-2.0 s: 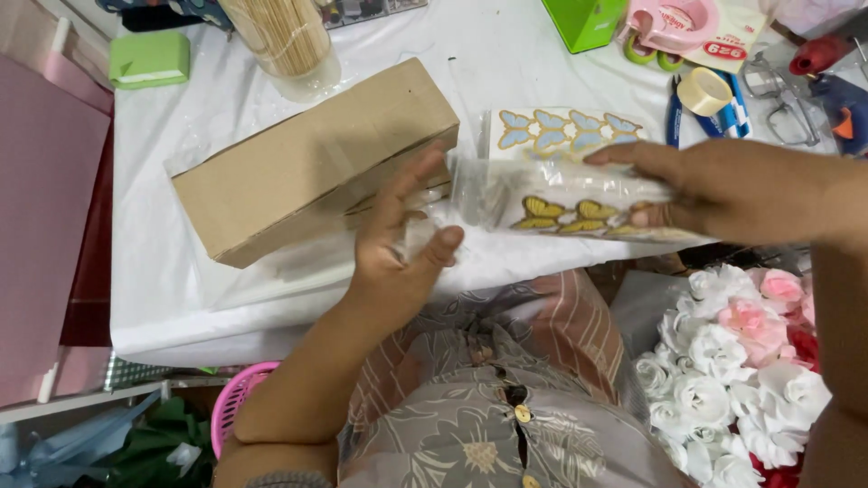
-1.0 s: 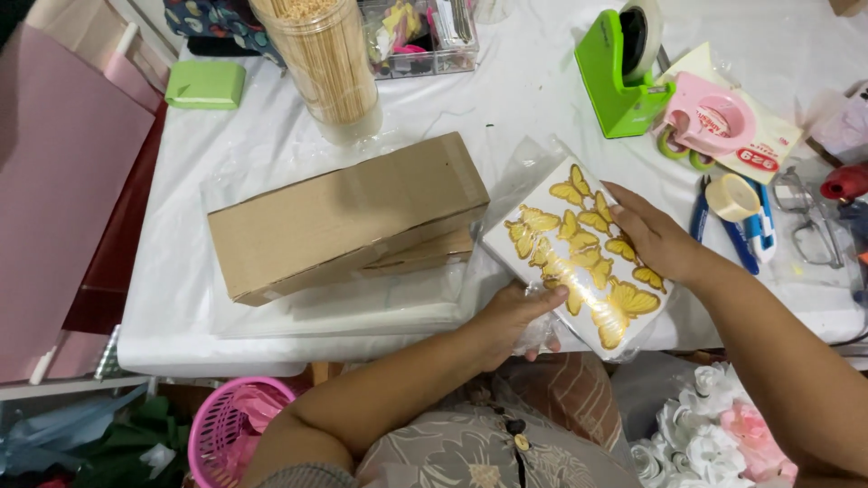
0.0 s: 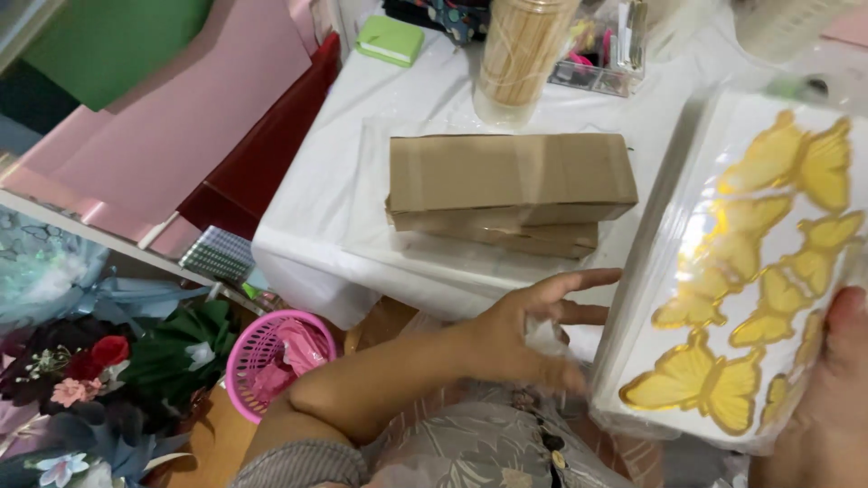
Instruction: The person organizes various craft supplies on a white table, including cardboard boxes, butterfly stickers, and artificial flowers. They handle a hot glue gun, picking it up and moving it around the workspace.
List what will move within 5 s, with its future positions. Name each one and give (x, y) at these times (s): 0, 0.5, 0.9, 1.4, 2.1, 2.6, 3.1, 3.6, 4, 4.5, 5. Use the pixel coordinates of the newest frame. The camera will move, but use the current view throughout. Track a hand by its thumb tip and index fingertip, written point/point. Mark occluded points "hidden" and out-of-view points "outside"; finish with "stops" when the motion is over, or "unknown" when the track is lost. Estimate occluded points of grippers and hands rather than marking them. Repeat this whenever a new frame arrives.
packs of butterfly stickers: (739, 271) (439, 99) (273, 33) (370, 76) (390, 71) (390, 71) (390, 71) (393, 62) (391, 64) (394, 55) (401, 63)
crumpled clear plastic scrap: (545, 339) (376, 248) (250, 180) (293, 132) (311, 132) (322, 204) hidden hidden hidden hidden hidden
long cardboard box: (511, 179) (511, 179) (511, 179) (511, 179) (500, 170) (495, 187) stops
left hand: (580, 388)/(613, 276) (424, 268)/(378, 178) (244, 116)/(240, 99) (314, 94)/(322, 98) (332, 103)/(328, 85) (334, 168)/(331, 161) (334, 125)/(310, 65) (324, 101)/(349, 67) (328, 100)/(352, 86) (342, 119)/(358, 88) (334, 113)/(351, 64)
right hand: (846, 295)/(776, 232) (501, 165)/(492, 90) (497, 214)/(523, 131) (646, 256)/(671, 217) (603, 210)/(621, 178) (646, 248)/(677, 208) (635, 213)/(697, 157) (464, 118)/(432, 62) (456, 105)/(450, 107) (456, 118)/(457, 110) (529, 248)/(510, 127)

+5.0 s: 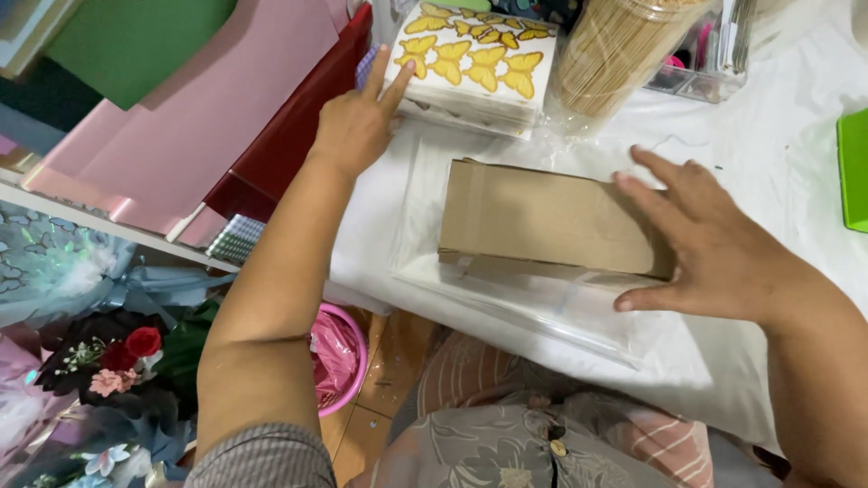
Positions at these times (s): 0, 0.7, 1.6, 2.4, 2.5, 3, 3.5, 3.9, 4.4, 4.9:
crumpled clear plastic scrap: hidden (391, 226) (222, 248) (297, 358) (301, 358) (304, 371) (304, 371) (304, 371) (304, 371) hidden
left hand: (385, 119)/(410, 66) (403, 254)/(405, 235) (256, 246)/(246, 254) (285, 363)/(264, 366) (295, 362)/(271, 364) (302, 343)/(259, 347) (495, 365)/(482, 381) (615, 365)/(621, 399) (620, 339)/(671, 347) (636, 353)/(662, 333)
right hand: (627, 310)/(622, 173) (693, 317)/(678, 280) (569, 302)/(633, 257) (349, 400)/(326, 375) (349, 398)/(330, 371) (367, 397)/(347, 383) (711, 332)/(780, 322) outside (737, 229)/(753, 174) (812, 438)/(766, 400)

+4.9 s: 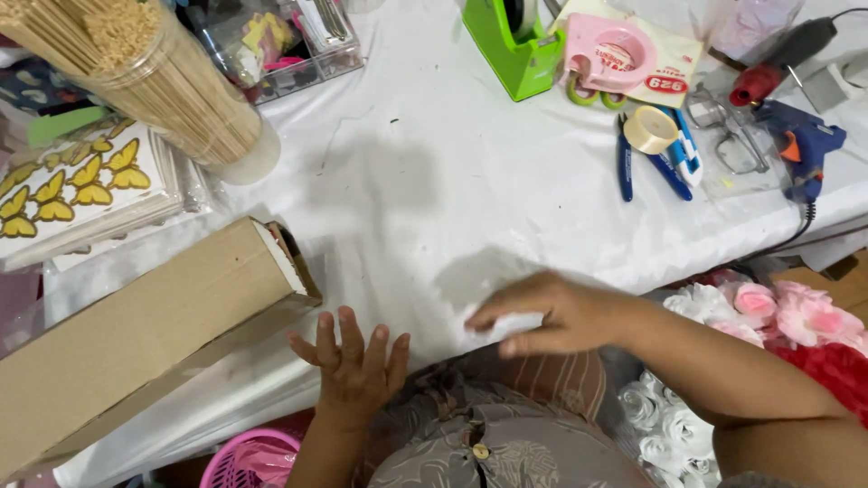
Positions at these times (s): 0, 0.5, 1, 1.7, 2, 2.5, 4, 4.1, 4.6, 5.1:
small yellowish tape roll: (650, 129) (650, 129) (632, 125) (607, 121) (568, 130) stops
Kojico adhesive label pack: (654, 65) (654, 65) (654, 65) (654, 65) (654, 65) (604, 34) (616, 75) (580, 173) (478, 305) (218, 368)
pink tape dispenser: (609, 53) (609, 53) (609, 53) (609, 53) (609, 53) (620, 29) (469, 183) stops
left hand: (408, 340)/(383, 328) (407, 333)/(387, 322) (410, 337)/(397, 319) (408, 334)/(394, 315) (407, 334)/(394, 314) (407, 332)/(393, 312) (410, 344)/(405, 322) (419, 363)/(421, 333) (396, 434)/(399, 424) outside/(186, 457)
right hand: (506, 346)/(474, 331) (639, 142)/(671, 115) (628, 149)/(636, 128) (617, 144)/(628, 138) (602, 129)/(608, 103) (631, 85)/(628, 72) (778, 79)/(746, 64) (743, 155)/(707, 136) (553, 342)/(568, 336) (339, 432)/(326, 450)

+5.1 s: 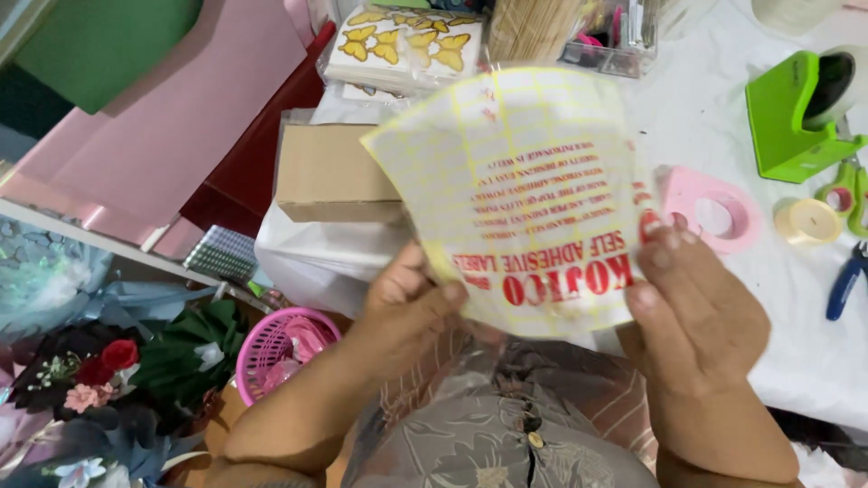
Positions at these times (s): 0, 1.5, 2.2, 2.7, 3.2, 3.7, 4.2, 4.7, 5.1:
Kojico adhesive label pack: (515, 203) (401, 36) stops
blue-handled cutting pliers: (849, 275) (849, 275) (849, 275) (849, 275) outside outside outside stops
stack of clear tape rolls: (793, 14) (793, 14) (793, 14) (793, 14) (793, 14) (793, 14) (793, 14) (793, 14) outside
left hand: (462, 291)/(469, 246) (359, 8)/outside (664, 379)/(809, 388) (685, 270)/(707, 247) (684, 278)/(704, 258) (683, 283)/(704, 265) (682, 288)/(700, 271) (664, 246)/(676, 225) (654, 255)/(651, 240)
right hand: (637, 288)/(650, 286) (695, 283)/(730, 260) (825, 309)/outside (810, 295)/outside outside outside (858, 228)/outside outside outside

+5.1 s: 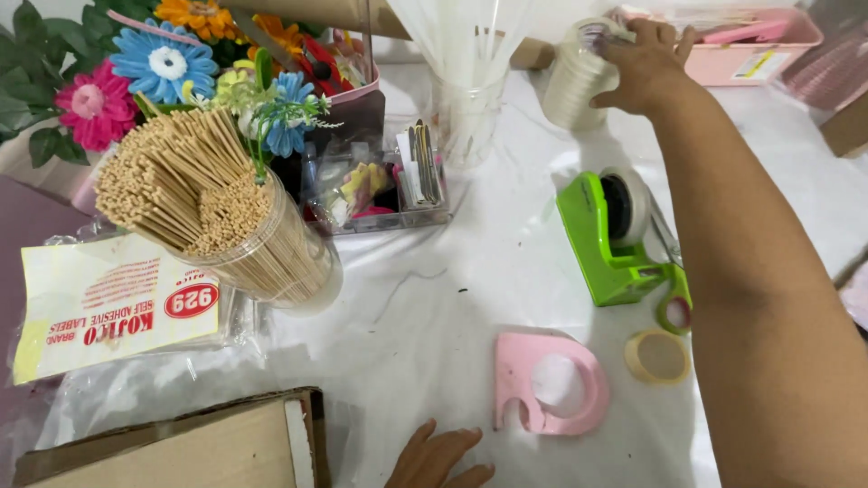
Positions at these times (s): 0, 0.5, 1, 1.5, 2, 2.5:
stack of clear tape rolls: (583, 75) (569, 113) (520, 159) (524, 173) stops
green-handled scissors: (675, 287) (675, 287) (675, 287) (675, 287) (690, 280) (761, 419)
left hand: outside/(489, 469) outside/(500, 483) outside outside/(502, 487) (487, 484)/(500, 476) outside
right hand: (590, 105)/(597, 50) (572, 136)/(587, 91) (531, 192)/(542, 163) (731, 273)/(739, 252) (729, 338)/(708, 313) (800, 487)/(812, 480)

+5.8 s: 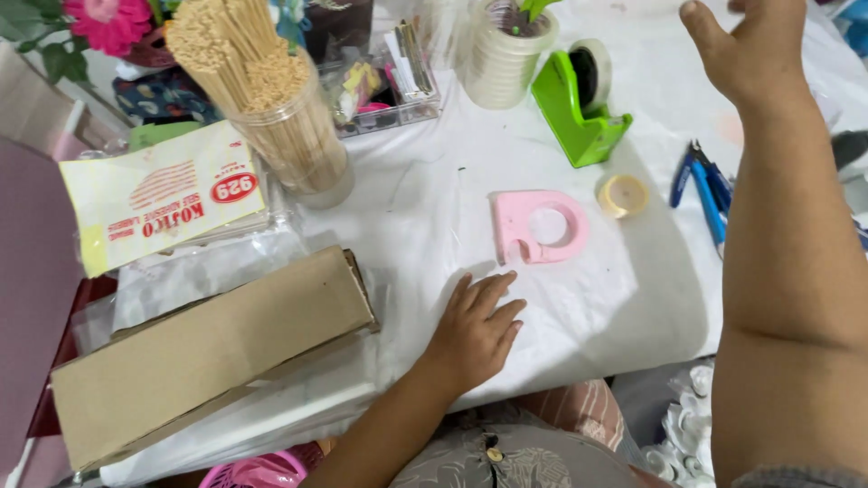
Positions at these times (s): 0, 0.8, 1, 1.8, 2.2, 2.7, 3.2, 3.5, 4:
blue-handled cutting pliers: (694, 174) (726, 147) (734, 78) (559, 31) (538, 60) (542, 103) stops
blue utility knife: (709, 206) (709, 206) (709, 206) (709, 206) (709, 206) (709, 206) (720, 210) (723, 209) (690, 220)
right hand: (690, 1)/outside (753, 148)/(747, 136) (765, 74)/(793, 59) (585, 37)/(569, 37) (550, 74)/(534, 81) (613, 142)/(620, 130) (716, 253)/(743, 237) (709, 254)/(727, 243) (690, 261)/(706, 257)

